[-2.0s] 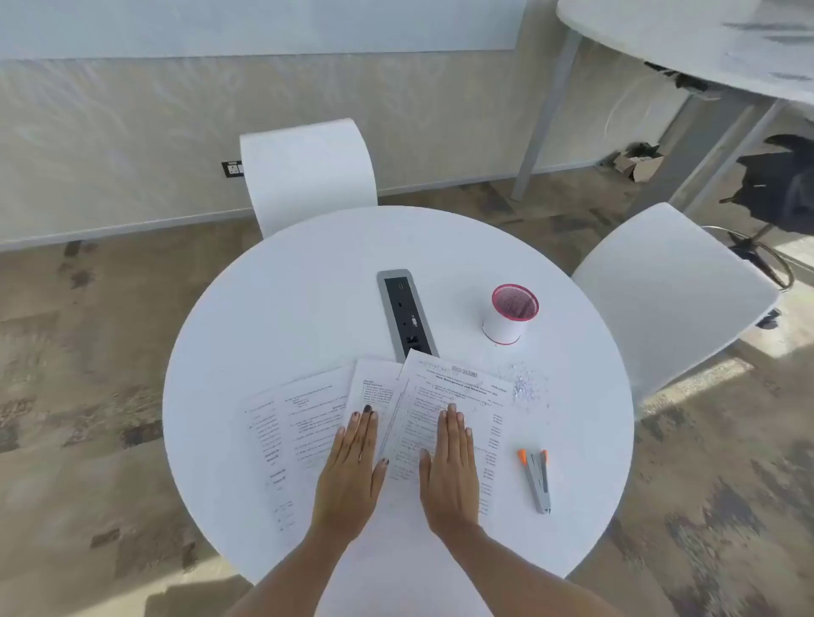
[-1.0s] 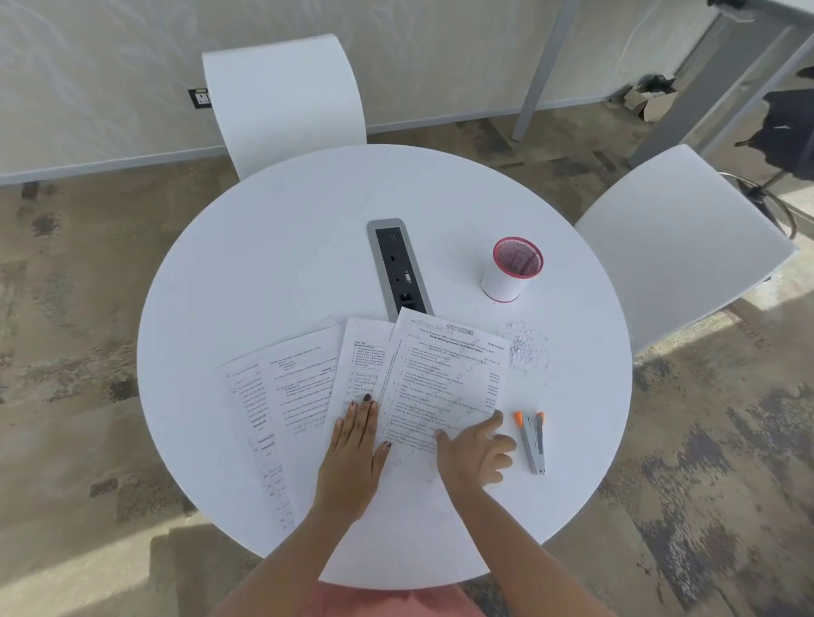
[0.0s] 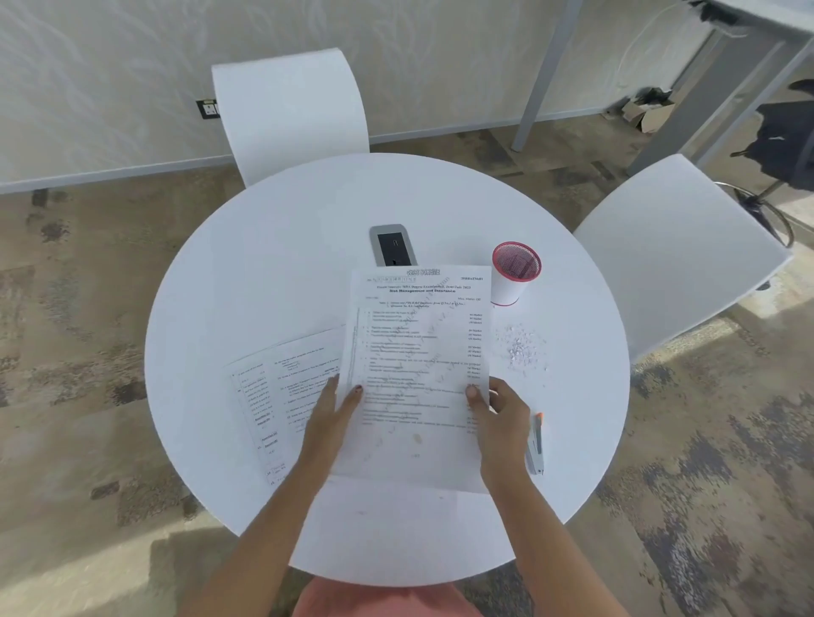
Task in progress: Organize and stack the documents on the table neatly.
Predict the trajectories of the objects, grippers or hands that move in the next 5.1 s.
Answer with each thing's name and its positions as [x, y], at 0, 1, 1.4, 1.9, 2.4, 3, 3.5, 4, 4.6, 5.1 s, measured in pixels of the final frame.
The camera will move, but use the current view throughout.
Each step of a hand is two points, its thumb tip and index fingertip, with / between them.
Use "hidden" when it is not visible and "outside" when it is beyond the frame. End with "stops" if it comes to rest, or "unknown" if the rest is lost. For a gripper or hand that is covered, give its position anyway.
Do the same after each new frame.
printed paper sheet: [416, 375] [325, 403] [316, 403] [276, 399] [305, 522] [260, 531] [232, 548] [234, 544] hidden hidden
printed paper sheet: [387, 370] [425, 389] [435, 351] [374, 357] [353, 382] [316, 396] [283, 406] [276, 404] [247, 394] [229, 329]
printed paper sheet: [303, 382] [303, 382] [303, 382] [303, 382] [303, 382] [343, 385] [371, 388] [389, 357] [338, 338] [321, 371]
left hand: [360, 386]/[344, 372] [275, 444]/[274, 413] [269, 445]/[267, 415] [288, 439]/[286, 405] [282, 428]/[295, 401] [271, 440]/[258, 411] [239, 460]/[224, 425] [232, 459]/[216, 425] [259, 447]/[247, 410] [263, 441]/[255, 393]
right hand: [466, 388]/[466, 381] [443, 436]/[463, 423] [492, 364]/[488, 357] [442, 353]/[439, 364] [412, 379]/[411, 381] [419, 404]/[437, 382] [377, 457]/[417, 432] [462, 385]/[459, 380] [435, 356]/[431, 353] [409, 390]/[407, 392]

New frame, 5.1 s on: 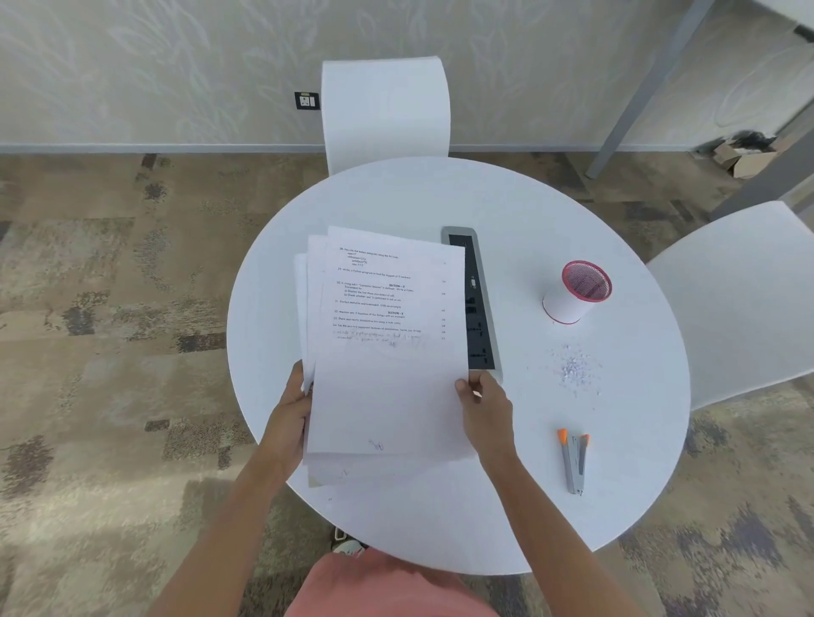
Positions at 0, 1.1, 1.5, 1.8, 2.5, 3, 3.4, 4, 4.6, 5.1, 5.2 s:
printed paper sheet: [388, 346] [319, 369] [317, 371] [313, 371] [311, 375] [287, 348] [280, 307] hidden hidden hidden hidden
printed paper sheet with border: [387, 464] [387, 464] [403, 376] [405, 375] [419, 355] [387, 300] [366, 340] [380, 291] [386, 320] [390, 324] [392, 327]
left hand: [326, 398]/[327, 353] [269, 406]/[250, 369] [266, 405]/[247, 371] [265, 404]/[247, 370] [264, 409]/[253, 377] [284, 398]/[277, 370] [305, 393]/[305, 352] [302, 331]/[314, 343] [303, 320]/[313, 339] [308, 345]/[320, 356] [308, 344]/[321, 360]
right hand: [465, 381]/[462, 383] [417, 429]/[456, 403] [413, 426]/[456, 419] [418, 427]/[459, 418] [479, 375]/[483, 370] [477, 337]/[476, 338] [439, 373]/[444, 373] [439, 371]/[453, 347] [449, 340]/[467, 314] [458, 359]/[457, 332] [459, 362]/[459, 337]

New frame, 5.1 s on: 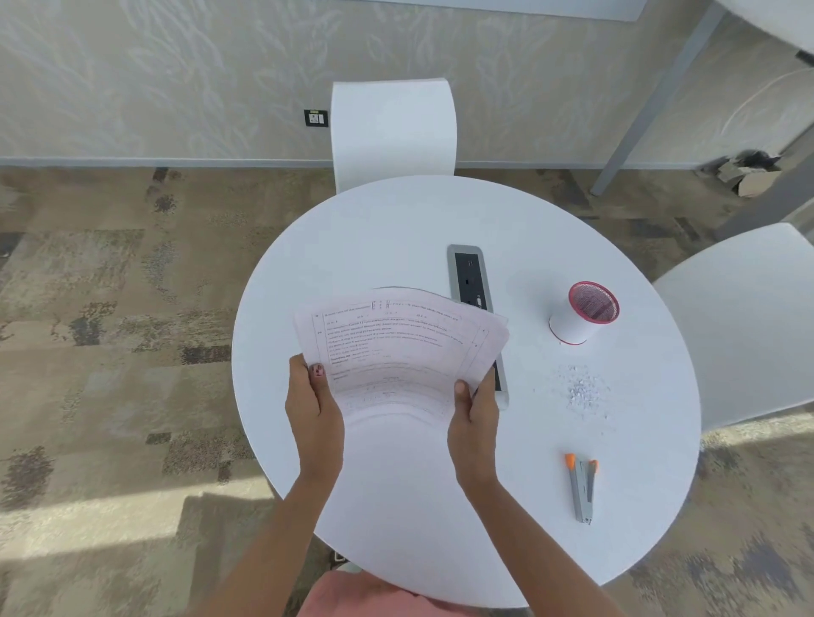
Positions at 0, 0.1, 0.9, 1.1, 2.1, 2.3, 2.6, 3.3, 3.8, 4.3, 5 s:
printed paper sheet with border: [397, 350] [399, 353] [365, 336] [377, 334] [407, 368] [412, 373] [412, 383] [413, 391] [407, 369] [438, 338] [427, 343]
left hand: [313, 368]/[326, 379] [313, 366]/[326, 383] [305, 368]/[301, 387] [327, 372]/[327, 383] [308, 365]/[310, 370] [318, 370]/[317, 383] [318, 374]/[314, 378] [318, 387]/[316, 397] [321, 384]/[320, 382] [338, 380]/[319, 366] [344, 348]/[352, 345]
right hand: [464, 383]/[464, 357] [465, 386]/[465, 361] [503, 386]/[468, 382] [452, 397]/[450, 371] [476, 404]/[479, 388] [485, 406]/[483, 394] [482, 414]/[486, 404] [491, 422]/[485, 417] [501, 410]/[500, 399] [495, 379]/[491, 356] [483, 374]/[487, 359]

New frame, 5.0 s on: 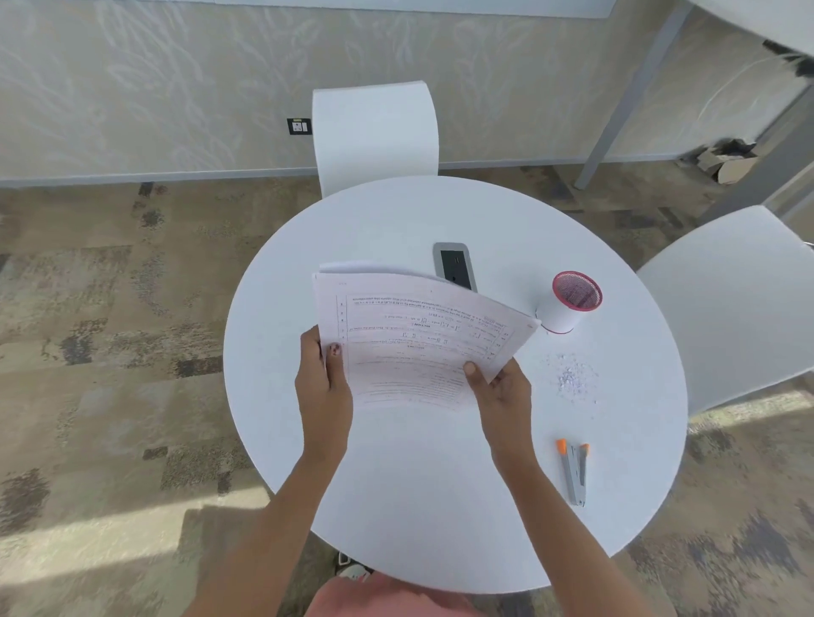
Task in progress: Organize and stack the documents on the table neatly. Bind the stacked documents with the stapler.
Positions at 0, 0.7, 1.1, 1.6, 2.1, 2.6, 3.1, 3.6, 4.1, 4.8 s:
printed paper sheet with border: [413, 337] [407, 355] [401, 355] [430, 344] [428, 342] [424, 329] [431, 324] [424, 316] [410, 290] [420, 244]
gray and orange stapler: [574, 472] [574, 472] [574, 472] [574, 472] [574, 472] [574, 472] [573, 456] [546, 445] [489, 415] [490, 402]
left hand: [332, 345]/[339, 341] [332, 380]/[340, 375] [336, 391]/[340, 390] [298, 354]/[336, 351] [409, 400]/[398, 376] [419, 392]/[398, 355] [427, 387]/[409, 351] [427, 377]/[405, 340] [415, 356]/[386, 319] [431, 332]/[391, 291]
right hand: [469, 364]/[472, 349] [459, 389]/[460, 369] [458, 397]/[453, 381] [470, 396]/[462, 380] [458, 390]/[454, 373] [491, 376]/[492, 369] [560, 481]/[591, 466] [545, 447]/[535, 443] [474, 419]/[470, 402] [477, 388]/[461, 380]

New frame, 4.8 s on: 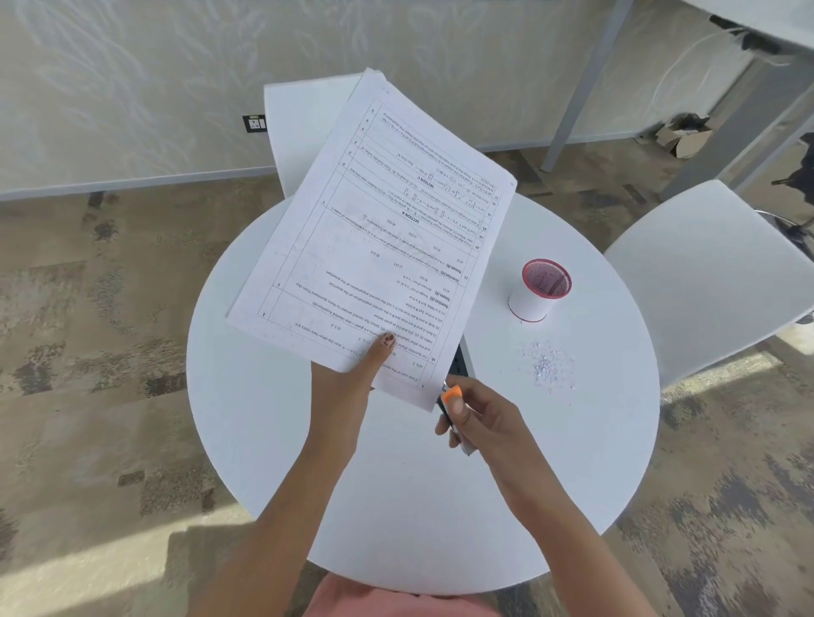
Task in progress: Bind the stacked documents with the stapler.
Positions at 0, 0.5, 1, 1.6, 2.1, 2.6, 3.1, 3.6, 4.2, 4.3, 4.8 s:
printed paper sheet with border: [378, 248] [372, 229] [371, 228] [355, 249] [351, 248] [343, 240] [339, 233] [328, 224] [311, 231] [308, 233] [310, 250]
gray and orange stapler: [457, 415] [446, 405] [451, 399] [449, 396] [448, 393] [452, 389] [455, 383] [462, 368] [491, 364] [499, 372] [541, 434]
left hand: [396, 340]/[353, 299] [392, 333]/[344, 288] [396, 328]/[353, 286] [389, 330]/[350, 291] [388, 326]/[352, 291] [380, 317]/[341, 281] [379, 313]/[340, 274] [382, 306]/[327, 272] [363, 305]/[309, 270] [361, 307]/[309, 270] [357, 316]/[307, 279]
right hand: [447, 396]/[432, 387] [437, 408]/[428, 389] [432, 398]/[435, 389] [436, 394]/[434, 387] [436, 392]/[433, 380] [436, 381]/[429, 377] [453, 365]/[438, 385] [469, 341]/[454, 385] [511, 344]/[477, 344] [508, 353]/[491, 349] [526, 425]/[549, 431]

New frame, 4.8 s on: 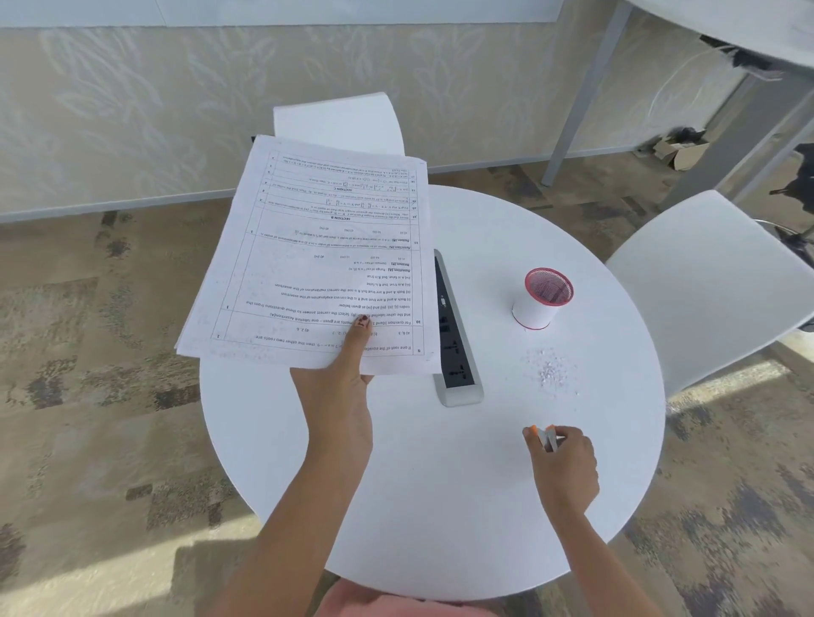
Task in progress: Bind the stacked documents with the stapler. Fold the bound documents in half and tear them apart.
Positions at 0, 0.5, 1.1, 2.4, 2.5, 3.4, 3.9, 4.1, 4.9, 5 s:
printed paper sheet with border: [324, 258] [326, 265] [385, 296] [419, 390] [420, 392] [400, 287] [410, 322] [422, 361] [414, 374] [414, 375]
gray and orange stapler: [547, 439] [549, 449] hidden hidden hidden [568, 492] stops
left hand: [369, 319]/[321, 285] [373, 321]/[326, 290] [399, 327]/[375, 286] [421, 287]/[432, 306] [418, 291]/[431, 309] [430, 324]/[446, 353] [383, 303]/[383, 363] [390, 295]/[391, 345] [402, 305]/[376, 355] [402, 304]/[374, 353]
right hand: [532, 430]/[555, 435] [544, 451]/[569, 461] [468, 335]/[473, 294] [446, 332]/[446, 338] [448, 333]/[445, 341] [440, 319]/[434, 303] [427, 335]/[424, 302] [441, 313]/[443, 294] [440, 287]/[411, 287] [444, 298]/[415, 289]

